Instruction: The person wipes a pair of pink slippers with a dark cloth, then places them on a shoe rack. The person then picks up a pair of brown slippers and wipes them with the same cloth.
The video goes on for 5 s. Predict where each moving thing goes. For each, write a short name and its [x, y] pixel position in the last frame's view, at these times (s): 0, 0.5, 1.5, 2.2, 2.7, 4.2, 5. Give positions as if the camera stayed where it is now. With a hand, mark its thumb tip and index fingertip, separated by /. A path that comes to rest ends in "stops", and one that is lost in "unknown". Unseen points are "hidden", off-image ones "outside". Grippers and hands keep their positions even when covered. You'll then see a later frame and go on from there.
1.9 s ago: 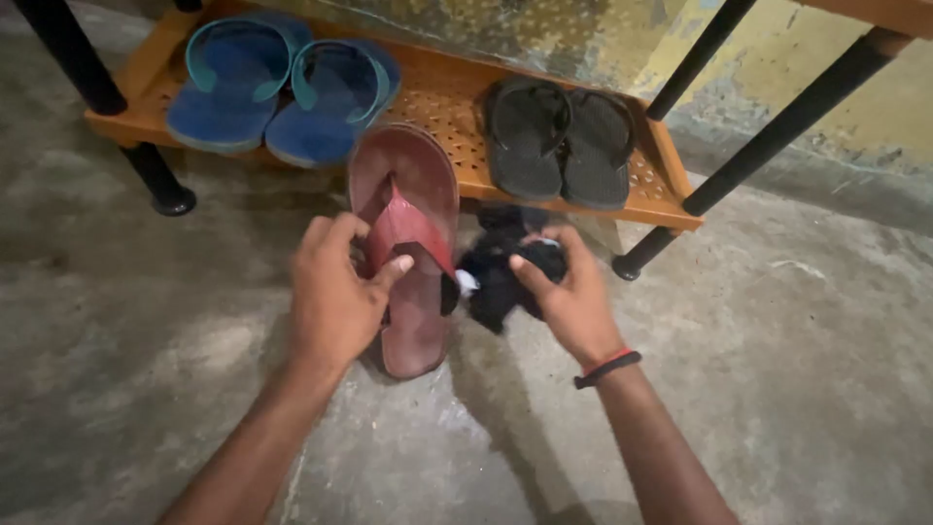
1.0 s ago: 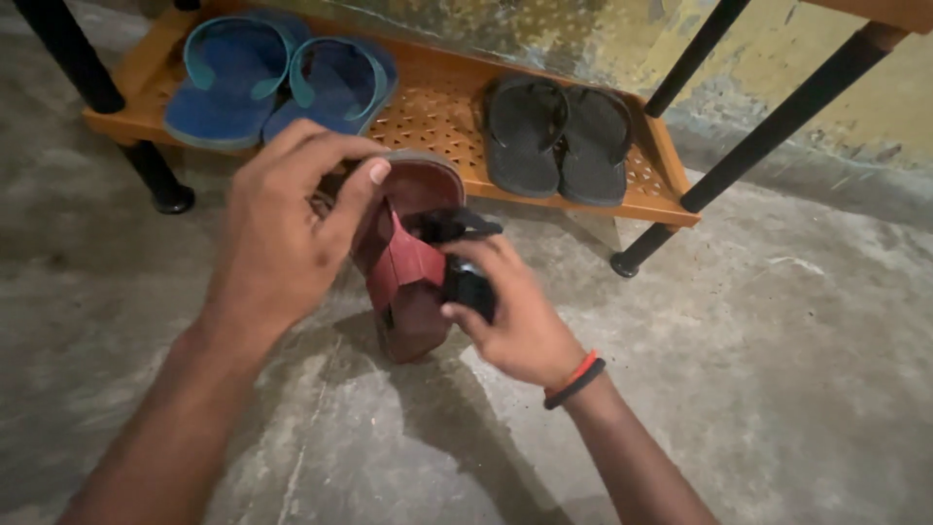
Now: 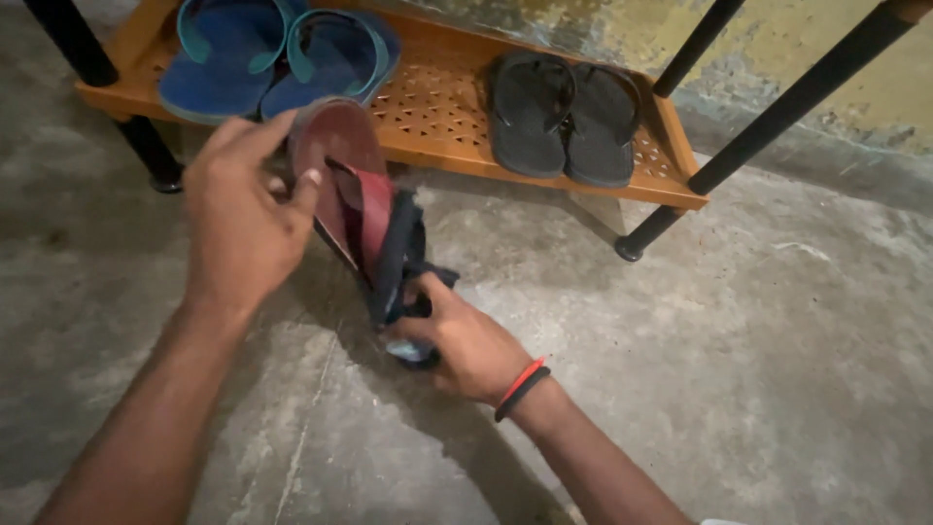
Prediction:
pinkish-brown slipper with red strap: [354, 211] [421, 222] [401, 228] [421, 244] [382, 208] [402, 221] [401, 222]
dark cloth: [407, 284] [479, 226] [467, 282] [502, 203] [425, 231] [466, 322] [437, 343]
left hand: [317, 166]/[301, 105] [376, 182]/[382, 129] [360, 203]/[343, 143] [386, 231]/[364, 149] [381, 226]/[370, 137] [345, 178]/[338, 140] [326, 180]/[323, 143]
right hand: [441, 373]/[389, 337] [506, 270]/[477, 211] [470, 326]/[446, 272] [495, 254]/[505, 189] [455, 305]/[423, 261] [509, 327]/[488, 306] [455, 375]/[447, 267]

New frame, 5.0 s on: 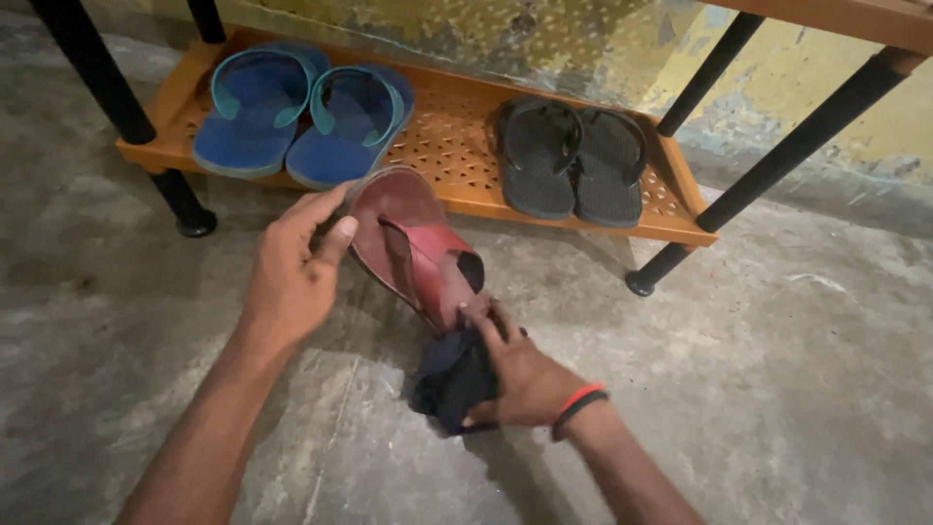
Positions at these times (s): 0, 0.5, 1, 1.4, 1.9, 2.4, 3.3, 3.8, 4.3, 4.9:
pinkish-brown slipper with red strap: [420, 260] [416, 262] [453, 274] [497, 244] [431, 298] [434, 301] [414, 344] [412, 347] [416, 322] [401, 288]
dark cloth: [455, 376] [509, 295] [491, 326] [509, 325] [818, 173] [619, 193] [478, 325] [477, 336] [515, 328] [505, 318]
left hand: [350, 221]/[347, 186] [337, 222]/[340, 185] [392, 229]/[414, 189] [467, 308]/[435, 251] [400, 279]/[389, 279] [402, 279]/[389, 280] [443, 355]/[399, 280] [410, 377]/[399, 295] [424, 374]/[414, 267] [405, 340]/[375, 245]
right hand: [473, 409]/[464, 300] [518, 305]/[524, 243] [502, 325]/[505, 269] [519, 299]/[516, 285] [777, 196]/[820, 175] [605, 245]/[655, 186] [515, 369]/[487, 342] [521, 361]/[489, 322] [561, 339]/[544, 317] [542, 350]/[536, 324]

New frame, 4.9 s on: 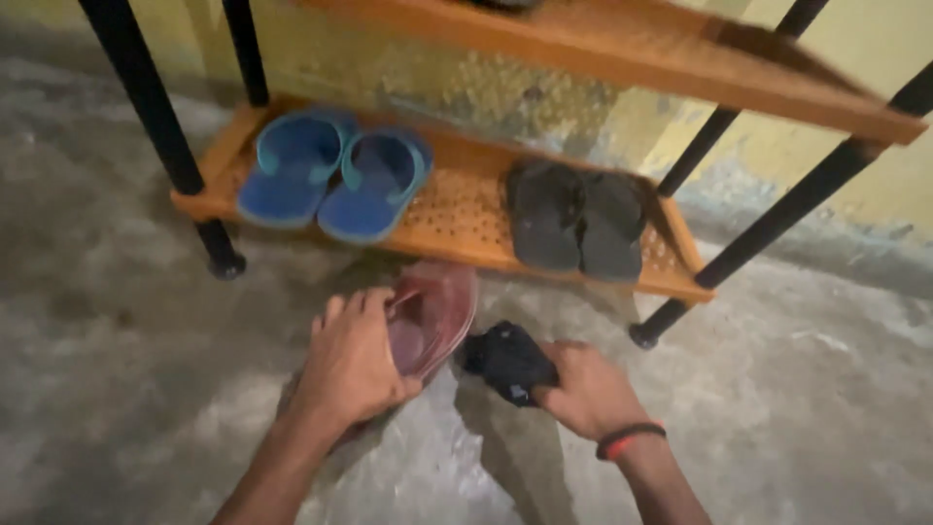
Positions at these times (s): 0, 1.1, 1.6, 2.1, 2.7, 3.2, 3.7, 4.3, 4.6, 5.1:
pinkish-brown slipper with red strap: [413, 332] [586, 223] outside [664, 20] outside outside outside outside outside hidden
pinkish-brown slipper with red strap: hidden outside outside outside outside outside outside outside outside [480, 205]
dark cloth: [510, 363] [640, 295] [765, 89] [721, 80] [712, 61] [726, 48] [684, 230] [587, 337] [580, 330] [541, 340]
left hand: [415, 384]/[390, 293] [503, 158]/[478, 80] [597, 33]/outside [593, 53]/[558, 3] [561, 33]/outside [553, 14]/outside [548, 20]/outside [546, 19]/outside outside [476, 355]/[411, 222]
right hand: [546, 397]/[540, 370] [655, 241]/[646, 227] outside/[775, 3] outside [675, 69]/[695, 8] [672, 65]/[705, 2] [657, 239]/[681, 212] [572, 334]/[584, 312] [563, 320]/[577, 299] [569, 300]/[554, 279]

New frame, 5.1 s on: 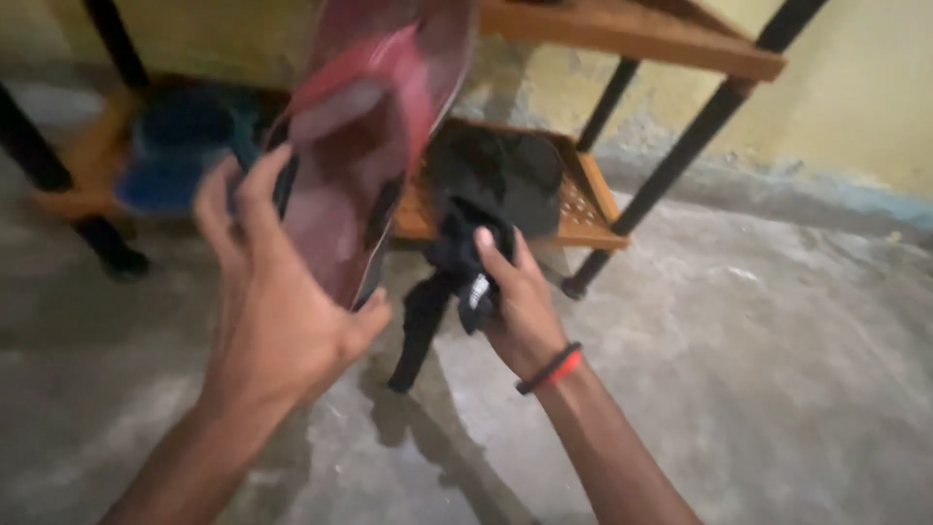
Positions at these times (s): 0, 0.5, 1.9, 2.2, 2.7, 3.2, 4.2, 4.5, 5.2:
pinkish-brown slipper with red strap: [364, 131] [387, 226] [273, 260] [195, 274] [189, 253] [267, 251] [281, 245] [276, 253] [298, 271]
dark cloth: [459, 277] [440, 276] [413, 324] [397, 332] [366, 373] [421, 305] [413, 224] [366, 333] [398, 344]
left hand: [380, 296]/[280, 154] [385, 352]/[328, 256] [270, 286]/[248, 260] [218, 305]/[179, 288] [207, 260]/[171, 248] [263, 278]/[242, 252] [271, 275]/[249, 239] [267, 279]/[245, 246] [325, 292]/[292, 287]
right hand: [483, 234]/[469, 215] [411, 281]/[440, 217] [392, 323]/[406, 279] [376, 340]/[387, 289] [385, 385]/[352, 339] [431, 314]/[430, 270] [448, 264]/[444, 211] [397, 342]/[372, 303] [433, 355]/[399, 321]

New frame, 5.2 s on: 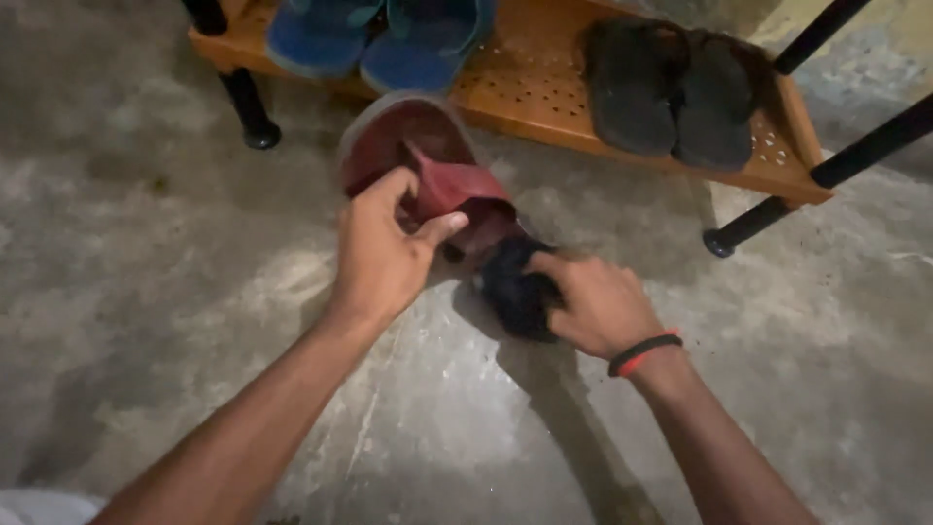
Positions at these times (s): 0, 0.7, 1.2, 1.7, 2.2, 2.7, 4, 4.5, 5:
pinkish-brown slipper with red strap: [442, 187] [424, 183] [474, 181] [454, 184] [465, 187] [482, 186] [477, 199] [523, 204] [481, 214]
dark cloth: [519, 286] [582, 200] [533, 269] [545, 279] [520, 295] [562, 245] [548, 280] [572, 263] [571, 256]
left hand: [465, 213]/[433, 201] [436, 184]/[422, 194] [479, 210]/[465, 203] [464, 218]/[457, 195] [459, 216]/[455, 191] [478, 222]/[473, 203] [476, 217]/[467, 205] [487, 192]/[480, 151] [426, 161]/[406, 156]
right hand: [555, 305]/[523, 262] [634, 239]/[627, 193] [550, 314]/[557, 311] [556, 291]/[541, 257] [560, 326]/[539, 281] [572, 291]/[573, 250] [574, 289]/[560, 253] [561, 264]/[579, 245] [586, 263]/[594, 219]

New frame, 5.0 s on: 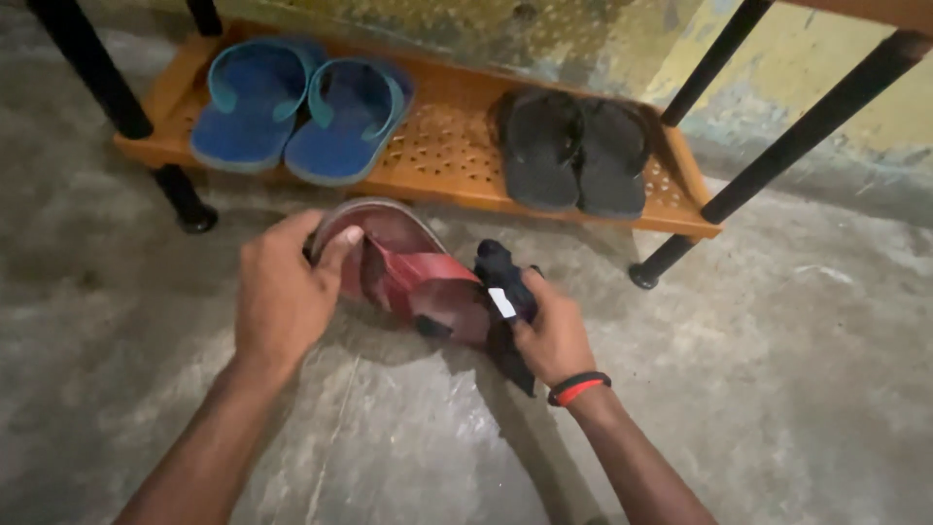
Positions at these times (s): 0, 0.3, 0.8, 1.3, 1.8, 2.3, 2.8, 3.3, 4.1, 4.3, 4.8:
dark cloth: [506, 303] [654, 193] [536, 248] [535, 242] [565, 236] [503, 295] [573, 241] [552, 249] [465, 277] [480, 328] [472, 333]
left hand: [352, 236]/[334, 233] [359, 235]/[338, 237] [356, 237]/[327, 237] [343, 236]/[323, 244] [350, 244]/[323, 259] [348, 249]/[322, 266] [352, 246]/[327, 251] [357, 245]/[328, 257] [365, 250]/[341, 261] [364, 253]/[340, 266] [364, 251]/[342, 258]
right hand: [520, 308]/[521, 267] [634, 236]/[638, 214] [558, 275]/[573, 224] [561, 278]/[564, 241] [578, 279]/[585, 220] [524, 316]/[536, 260] [578, 264]/[585, 224] [575, 293]/[567, 248] [503, 318]/[499, 287] [516, 337]/[503, 300] [523, 315]/[515, 273]

